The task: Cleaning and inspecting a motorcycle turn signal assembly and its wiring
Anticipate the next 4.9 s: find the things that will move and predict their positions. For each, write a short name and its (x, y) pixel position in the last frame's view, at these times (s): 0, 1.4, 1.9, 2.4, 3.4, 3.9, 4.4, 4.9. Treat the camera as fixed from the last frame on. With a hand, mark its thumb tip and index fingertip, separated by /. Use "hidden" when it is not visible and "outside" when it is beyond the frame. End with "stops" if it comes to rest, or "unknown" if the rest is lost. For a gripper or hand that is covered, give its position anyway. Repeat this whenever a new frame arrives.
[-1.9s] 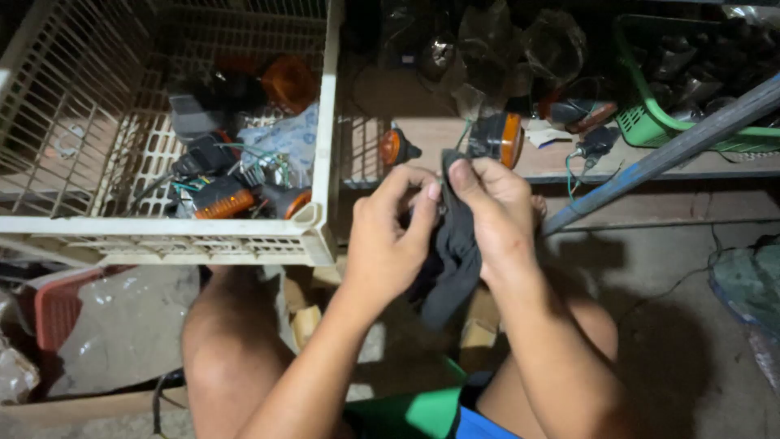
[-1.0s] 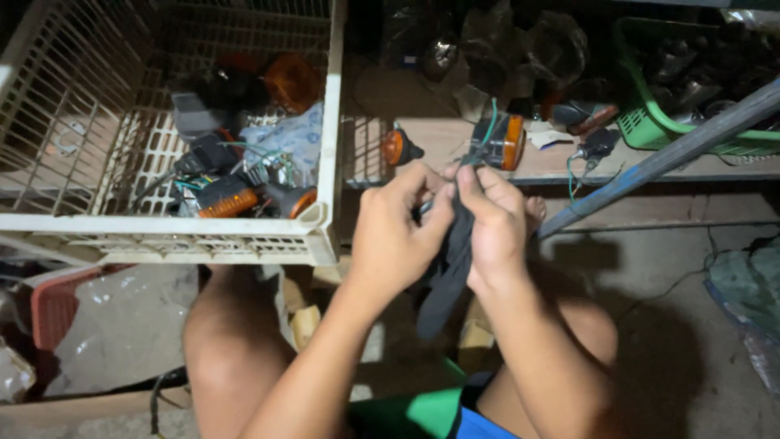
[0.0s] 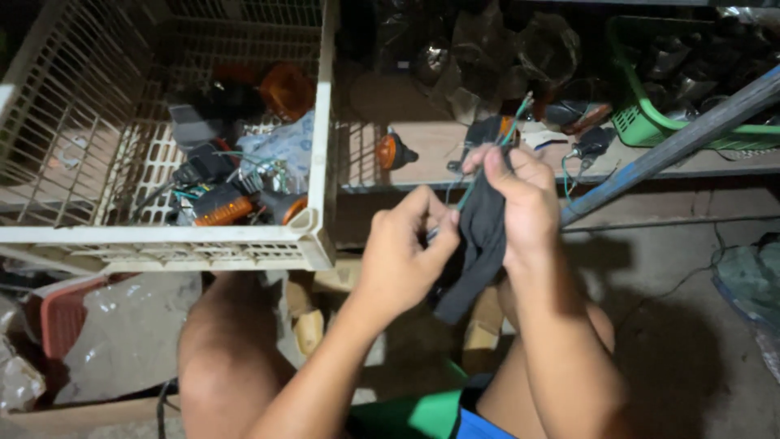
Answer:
dark grey cleaning cloth: (478, 241) (457, 273) (450, 282) (383, 201) (387, 242) (432, 248) (445, 262) (488, 219)
black turn signal with green and black wires: (434, 229) (410, 216) (431, 220) (394, 101) (264, 121) stops
left hand: (454, 220)/(447, 233) (399, 200)/(404, 198) (435, 222)/(440, 217) (392, 241)/(407, 209) (328, 200)/(320, 176) (436, 232)/(408, 212) (458, 195)/(454, 205) (474, 195)/(461, 151)
right hand: (495, 147)/(478, 159) (397, 249)/(410, 235) (422, 222)/(394, 206) (383, 173)/(380, 159) (361, 190)/(352, 181) (469, 181)/(462, 190) (468, 203)/(462, 206) (493, 185)/(524, 163)

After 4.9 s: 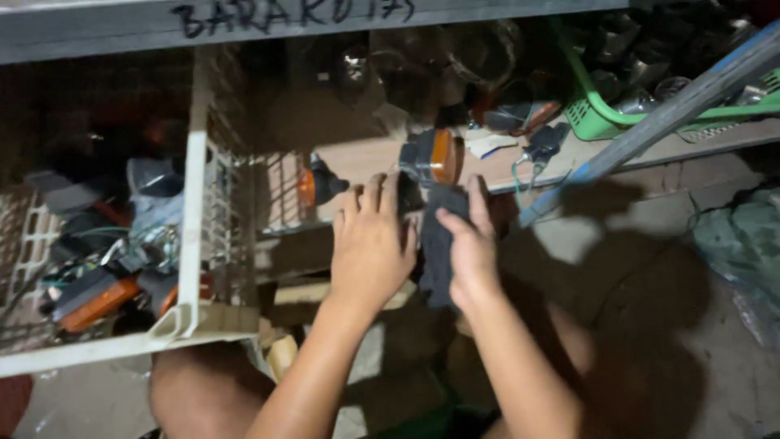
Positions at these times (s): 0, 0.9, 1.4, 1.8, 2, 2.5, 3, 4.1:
dark grey cleaning cloth: (439, 244) (409, 271) (431, 299) (425, 257) (377, 258) (350, 327) (369, 350) (381, 331)
square amber turn signal with green wire: (431, 159) (412, 176) (366, 189) (324, 258) (311, 248) (272, 235) (286, 257) (306, 233)
left hand: (413, 226)/(393, 175) (389, 194)/(402, 196) (366, 216)/(351, 181) (365, 304)/(293, 221) (352, 305)/(306, 228) (220, 258)/(296, 209) (262, 265)/(270, 206) (284, 277)/(267, 222)
right hand: (438, 206)/(474, 173) (396, 248)/(391, 209) (426, 238)/(413, 221) (441, 188)/(455, 131) (376, 210)/(393, 122) (280, 313)/(296, 264) (327, 313)/(337, 306) (366, 243)/(375, 254)

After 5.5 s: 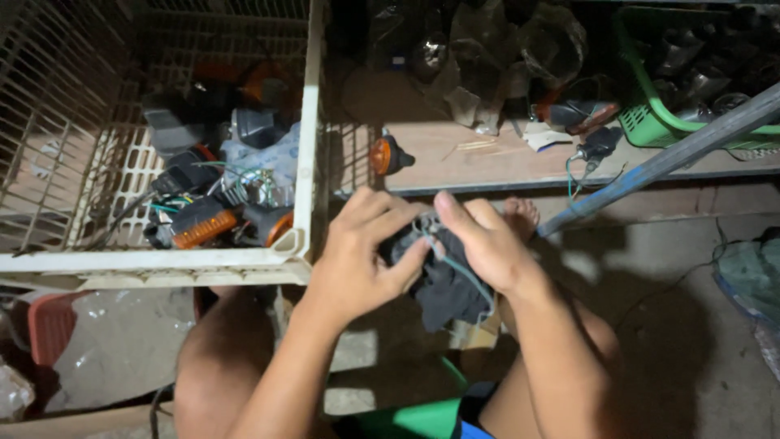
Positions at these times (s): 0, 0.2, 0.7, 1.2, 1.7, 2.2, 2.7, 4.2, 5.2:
dark grey cleaning cloth: (451, 280) (457, 253) (457, 247) (442, 260) (453, 252) (438, 271) (466, 273) (447, 280) (435, 280)
square amber turn signal with green wire: (408, 238) (404, 222) (404, 218) (397, 226) (404, 230) (402, 232) (413, 243) (409, 242) (405, 242)
left hand: (423, 242)/(425, 210) (422, 227)/(414, 201) (416, 222)/(411, 201) (411, 233)/(394, 223) (421, 246)/(402, 233) (414, 242)/(398, 233) (419, 260)/(407, 248) (414, 242)/(400, 250) (414, 263)/(403, 244)
right hand: (446, 197)/(437, 245) (465, 175)/(441, 183) (434, 214)/(431, 197) (419, 226)/(421, 210) (431, 233)/(423, 215) (417, 229)/(409, 209) (431, 248)/(428, 232) (408, 235)/(414, 217) (418, 248)/(404, 216)

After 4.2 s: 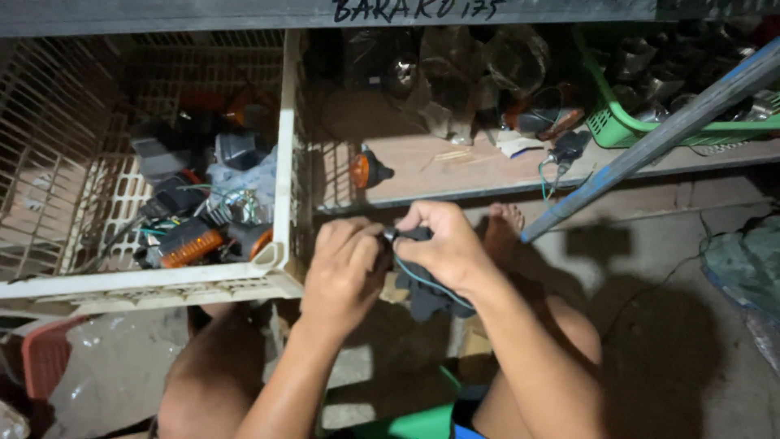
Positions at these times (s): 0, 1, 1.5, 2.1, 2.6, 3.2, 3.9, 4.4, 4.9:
dark grey cleaning cloth: (427, 283) (412, 281) (434, 283) (438, 275) (448, 298) (447, 293) (443, 314) (425, 310) (432, 322)
square amber turn signal with green wire: (384, 246) (381, 247) (402, 240) (387, 226) (391, 244) (390, 243) (400, 239) (405, 255) (406, 270)
left hand: (389, 247)/(376, 254) (391, 267)/(378, 249) (395, 274)/(413, 224) (403, 257)/(419, 216) (392, 262)/(411, 221) (391, 270)/(415, 242) (403, 258)/(420, 229) (408, 285)/(415, 265) (409, 287)/(408, 267)
right hand: (387, 243)/(393, 226) (394, 252)/(379, 223) (422, 245)/(415, 225) (452, 208)/(428, 209) (416, 235)/(412, 215) (416, 254)/(404, 224) (426, 242)/(410, 222) (431, 258)/(423, 243) (423, 267)/(413, 246)

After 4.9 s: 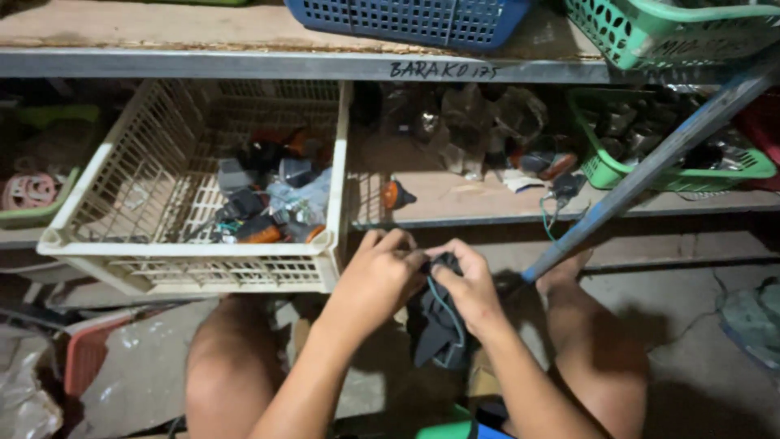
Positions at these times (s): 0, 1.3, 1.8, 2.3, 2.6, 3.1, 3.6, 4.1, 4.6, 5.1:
dark grey cleaning cloth: (439, 320) (445, 307) (451, 299) (451, 307) (454, 309) (444, 311) (439, 318) (441, 314) (443, 312) (437, 320)
square amber turn signal with green wire: (418, 266) (424, 269) (423, 259) (426, 262) (422, 251) (427, 248) (431, 254) (431, 255) (431, 259) (422, 261)
left hand: (420, 280)/(420, 263) (421, 304)/(426, 242) (435, 281)/(428, 242) (433, 299)/(432, 235) (431, 284)/(424, 224) (427, 291)/(425, 218) (412, 284)/(429, 224) (414, 290)/(427, 226) (417, 294)/(429, 228) (415, 297)/(425, 229)
right hand: (432, 271)/(425, 255) (470, 246)/(469, 240) (467, 245)/(456, 236) (492, 231)/(472, 242) (493, 230)/(472, 232) (439, 258)/(444, 250) (424, 274)/(444, 252) (426, 274)/(444, 244) (429, 273)/(442, 249) (440, 273)/(450, 260)

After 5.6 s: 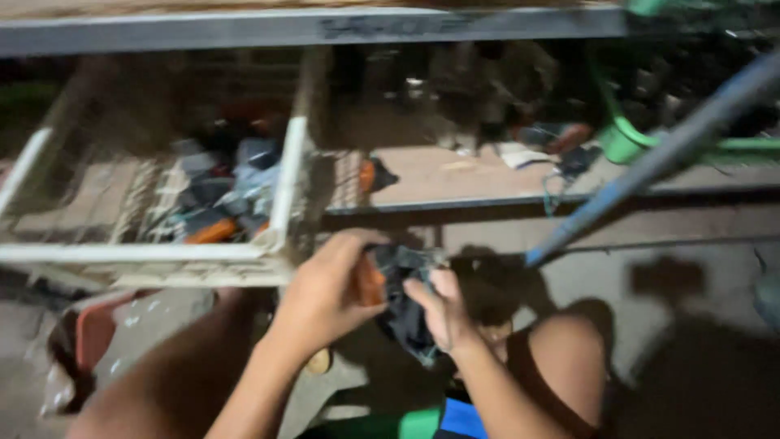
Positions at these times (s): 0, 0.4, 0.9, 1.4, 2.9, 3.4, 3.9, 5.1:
dark grey cleaning cloth: (412, 315) (406, 320) (403, 327) (405, 316) (415, 234) (414, 257) (419, 275) (418, 280)
square amber turn signal with green wire: (383, 274) (376, 272) (375, 266) (367, 262) (385, 176) (392, 204) (394, 233) (392, 244)
left hand: (376, 316)/(381, 244) (378, 301)/(366, 241) (377, 296)/(366, 237) (372, 290)/(354, 229) (397, 196)/(389, 156) (404, 215)/(407, 182) (404, 239)/(407, 211) (394, 242)/(399, 214)
right hand: (397, 284)/(399, 267) (392, 290)/(397, 253) (395, 285)/(397, 249) (402, 273)/(400, 245) (411, 195)/(413, 176) (423, 219)/(418, 204) (421, 238)/(415, 228) (416, 248)/(411, 233)

